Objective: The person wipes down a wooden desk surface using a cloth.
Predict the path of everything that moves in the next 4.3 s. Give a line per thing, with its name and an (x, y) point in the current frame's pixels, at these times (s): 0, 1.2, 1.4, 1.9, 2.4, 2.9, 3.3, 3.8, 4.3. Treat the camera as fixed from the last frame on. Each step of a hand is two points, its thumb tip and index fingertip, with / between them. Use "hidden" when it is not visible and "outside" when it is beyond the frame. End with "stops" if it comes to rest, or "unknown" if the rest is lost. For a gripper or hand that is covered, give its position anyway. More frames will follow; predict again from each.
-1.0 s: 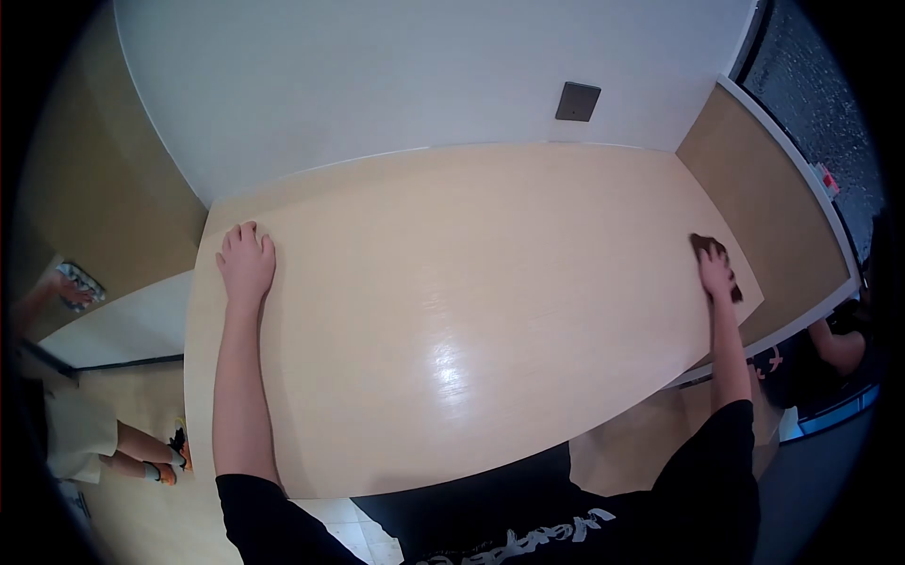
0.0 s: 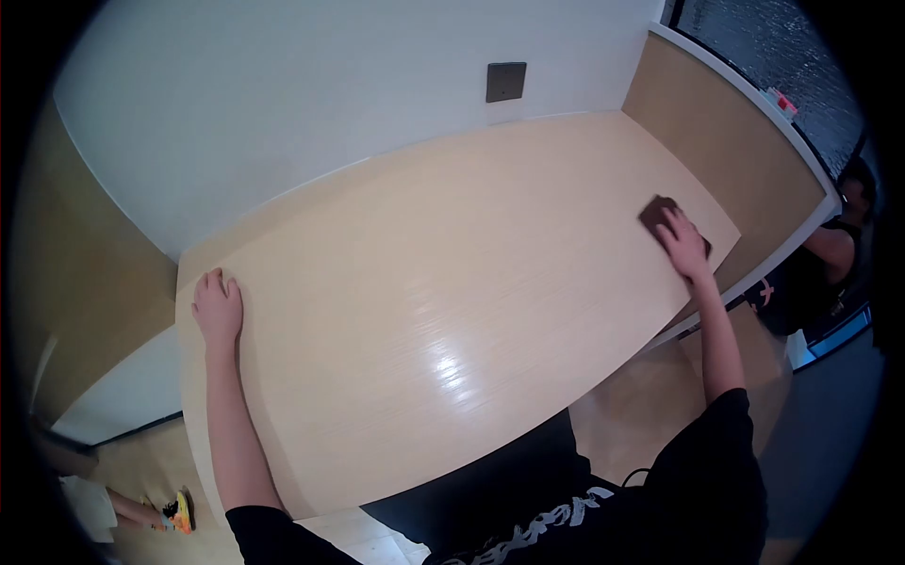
dark brown cloth: (672, 226) (500, 375) (644, 249) (635, 178) (318, 218) (379, 181) (551, 149) (661, 168) (667, 166)
left hand: (230, 281)/(217, 271) (228, 281)/(216, 271) (228, 282)/(215, 273) (229, 281)/(216, 276) (230, 282)/(216, 274) (229, 283)/(215, 273) (228, 287)/(216, 277) (235, 289)/(223, 275) (245, 299)/(236, 282)
right hand: (658, 227)/(664, 208) (498, 416)/(472, 364) (643, 261)/(641, 235) (617, 166)/(632, 163) (290, 238)/(299, 204) (351, 188)/(363, 162) (531, 143)/(546, 134) (648, 157)/(659, 153) (657, 155)/(666, 150)

